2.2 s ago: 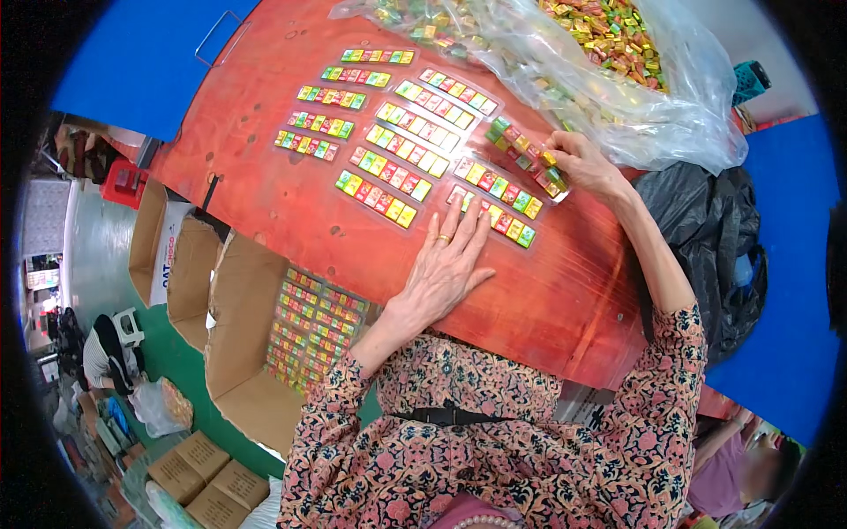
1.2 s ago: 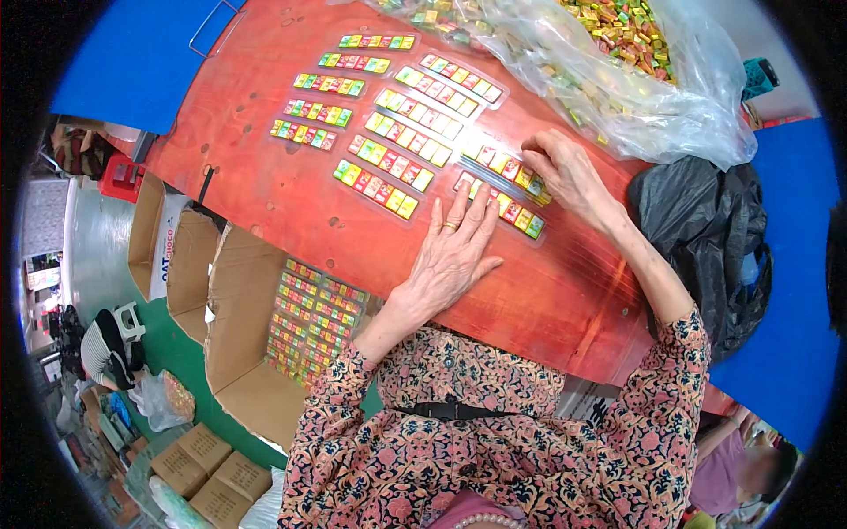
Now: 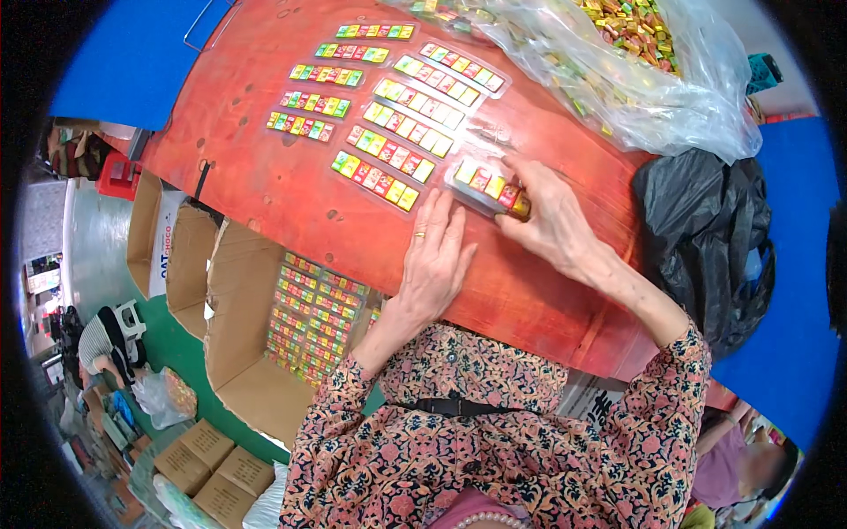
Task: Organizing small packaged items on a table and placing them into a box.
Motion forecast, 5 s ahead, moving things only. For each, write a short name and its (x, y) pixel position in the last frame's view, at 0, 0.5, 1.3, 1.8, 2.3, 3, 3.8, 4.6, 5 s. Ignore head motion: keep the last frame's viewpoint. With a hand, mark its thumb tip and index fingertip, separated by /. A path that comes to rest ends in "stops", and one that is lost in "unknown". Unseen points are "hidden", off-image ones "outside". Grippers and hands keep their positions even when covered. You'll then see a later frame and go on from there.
stack of filled candy trays: (491, 189) (507, 154) (538, 105) (526, 115) (561, 120) stops
left hand: (473, 248)/(462, 206) (477, 246)/(471, 217) (300, 275)/(290, 262) (345, 319)/(341, 323) (327, 312)/(328, 305) (351, 249)/(359, 233) (567, 318)/(576, 299) (560, 320)/(567, 302) (544, 310)/(551, 294)
right hand: (507, 214)/(509, 156) (530, 181)/(528, 124) (556, 134)/(555, 80) (542, 141)/(530, 105) (604, 186)/(606, 166) (748, 261)/(765, 250) (750, 276)/(765, 270) (734, 276)/(742, 272) (758, 291)/(761, 297)

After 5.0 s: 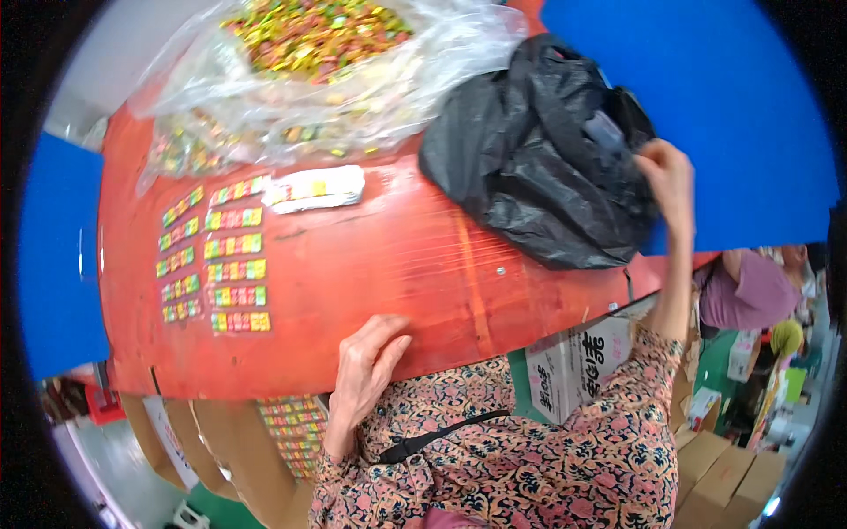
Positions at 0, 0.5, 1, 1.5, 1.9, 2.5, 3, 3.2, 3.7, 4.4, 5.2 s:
clear plastic tray: hidden (397, 251) (333, 257) stops
handful of wrapped candies: hidden hidden hidden hidden hidden (298, 53) (301, 55) (301, 54) (300, 54) (292, 81) (300, 252)
left hand: (405, 338)/(405, 321) (362, 319)/(356, 304) (361, 305)/(350, 289) (297, 108)/(293, 89) (295, 27)/(312, 35) (268, 46)/(288, 34) (275, 48)/(295, 36) (273, 50)/(299, 38) (273, 51)/(296, 35) (261, 80)/(278, 61) (264, 245)/(282, 224)
right hand: (641, 157)/(648, 159) (464, 218)/(465, 214) (379, 80)/(383, 71) (348, 26)/(364, 9) (319, 16)/(329, 19) (374, 21)/(368, 15) outside outside outside (286, 7)/(266, 41) (306, 150)/(288, 142)

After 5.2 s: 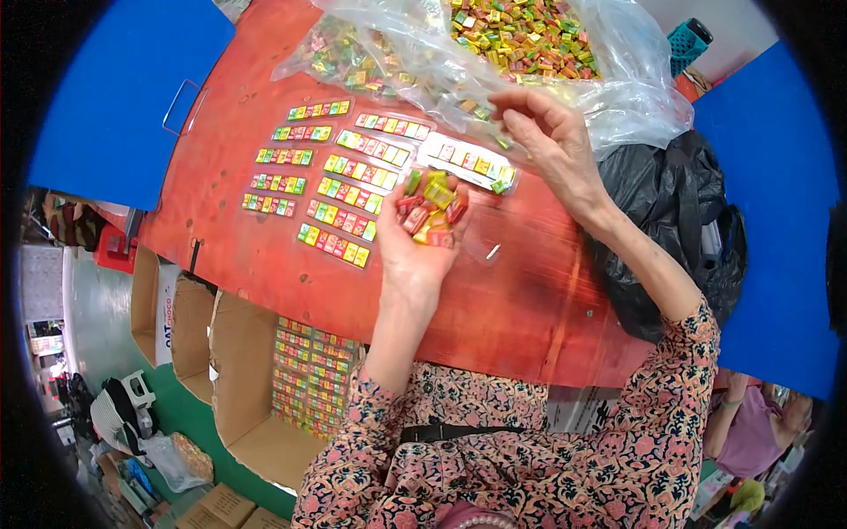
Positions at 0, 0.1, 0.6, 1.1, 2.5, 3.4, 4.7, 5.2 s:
handful of wrapped candies: (431, 208) (416, 231) (425, 276) (427, 272) (434, 281) (428, 279) (427, 282) (433, 285)
green wrapped candy: (499, 186) (499, 186) (498, 184) (499, 268) hidden (498, 269) stops
green wrapped candy: (413, 183) (399, 205) (413, 251) (414, 247) (428, 257) (475, 233) hidden hidden
left hand: (399, 185)/(427, 174) (385, 208)/(417, 197) (399, 254)/(422, 247) (400, 249)/(424, 242) (412, 256)/(437, 252) (405, 254)/(433, 247) (402, 254)/(428, 245) (408, 256)/(434, 248)
right hand: (507, 122)/(490, 106) (501, 159)/(491, 143) (513, 189)/(506, 174) (505, 275)/(496, 254) (456, 239)/(453, 228) (481, 235)/(477, 221) (451, 273)/(438, 254) (453, 266)/(437, 252)

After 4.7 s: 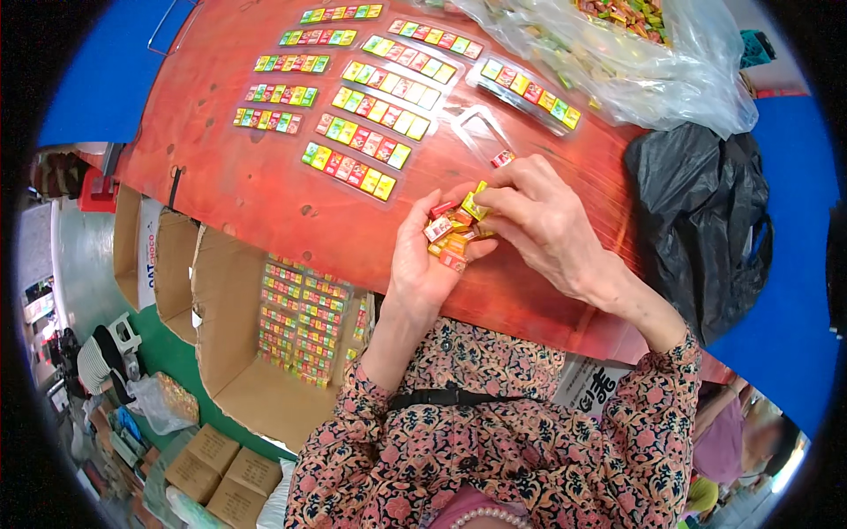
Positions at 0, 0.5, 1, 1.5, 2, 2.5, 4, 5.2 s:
yellow wrapped candy: (474, 202) (482, 207) (511, 159) (495, 159) (494, 159) hidden (505, 169) (505, 169)
right hand: (494, 223)/(484, 197) (496, 214)/(480, 194) (523, 156)/(512, 140) (506, 155)/(489, 145) (502, 161)/(489, 147) (464, 196)/(464, 186) (505, 136)/(505, 127) (503, 156)/(487, 146)

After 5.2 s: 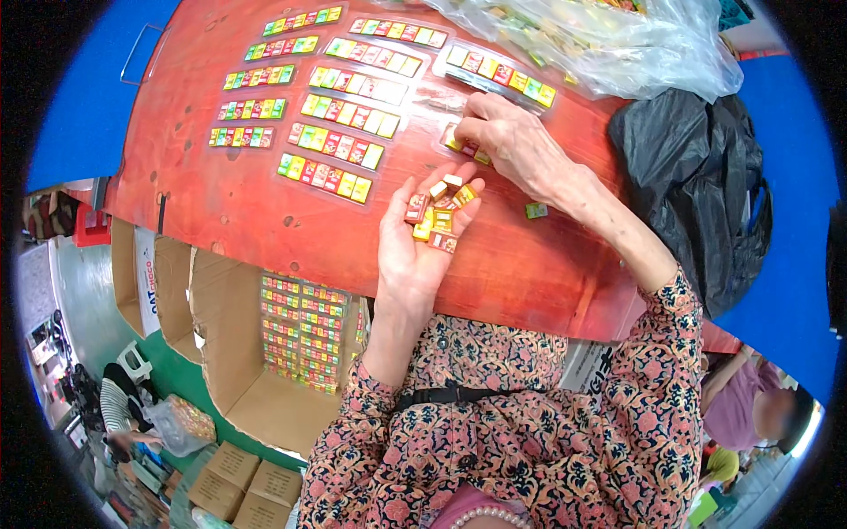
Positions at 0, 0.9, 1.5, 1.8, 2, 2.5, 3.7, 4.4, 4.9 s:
handful of wrapped candies: (439, 210) (421, 167) (431, 164) (429, 166) (428, 168) (425, 171) (418, 172) (453, 196) (455, 209)
green wrapped candy: (536, 210) (536, 210) (536, 210) (529, 215) (528, 198) (470, 152) (468, 141) stops
left hand: (406, 179)/(448, 163) (445, 160)/(444, 144) (446, 160)/(447, 139) (455, 166)/(456, 146) (454, 167)/(454, 146) (446, 165)/(445, 145) (444, 162)/(436, 139) (424, 158)/(459, 147) (432, 170)/(468, 155)
right hand: (480, 143)/(462, 134) (499, 165)/(466, 136) (534, 184)/(518, 156) (539, 225)/(540, 210) (536, 201)/(539, 189) (481, 156)/(469, 144) (550, 184)/(535, 172) (479, 237)/(481, 216) (508, 197)/(506, 172)

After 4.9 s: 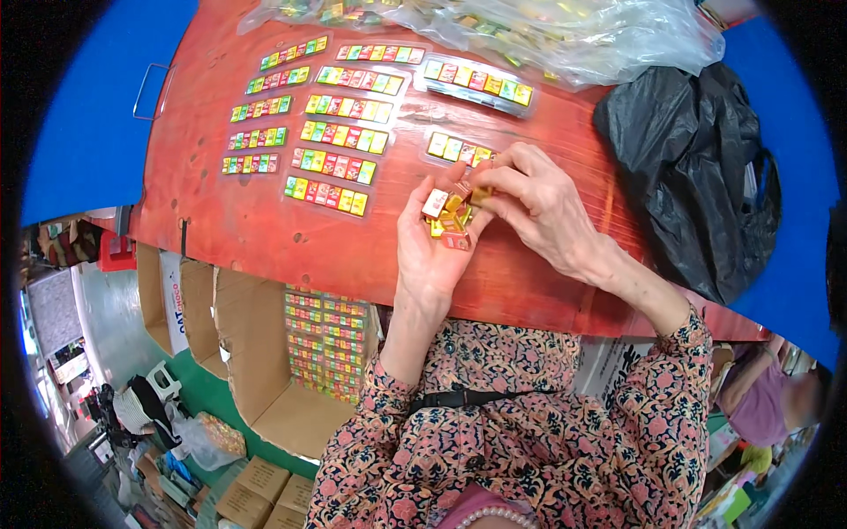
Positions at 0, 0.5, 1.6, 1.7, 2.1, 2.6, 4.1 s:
stack of filled candy trays: (476, 83) (476, 83) (476, 83) (476, 83) (476, 83) (476, 83) (502, 143)
clear plastic tray: (470, 153) (470, 153) (477, 166) (477, 164) (484, 154) (473, 75) (504, 138)
handful of wrapped candies: (449, 216) (447, 231) (432, 244) (424, 242) (428, 234) (433, 207) hidden
left hand: (424, 181)/(456, 164) (428, 193)/(466, 182) (419, 208)/(438, 213) (410, 207)/(429, 212) (421, 193)/(435, 204) (423, 170)/(438, 180) (467, 170)/(495, 109)
right hand: (495, 199)/(489, 176) (533, 165)/(536, 158) (514, 199)/(516, 158) (514, 193)/(516, 155) (518, 181)/(519, 148) (514, 105)/(511, 71) (531, 163)/(503, 110)

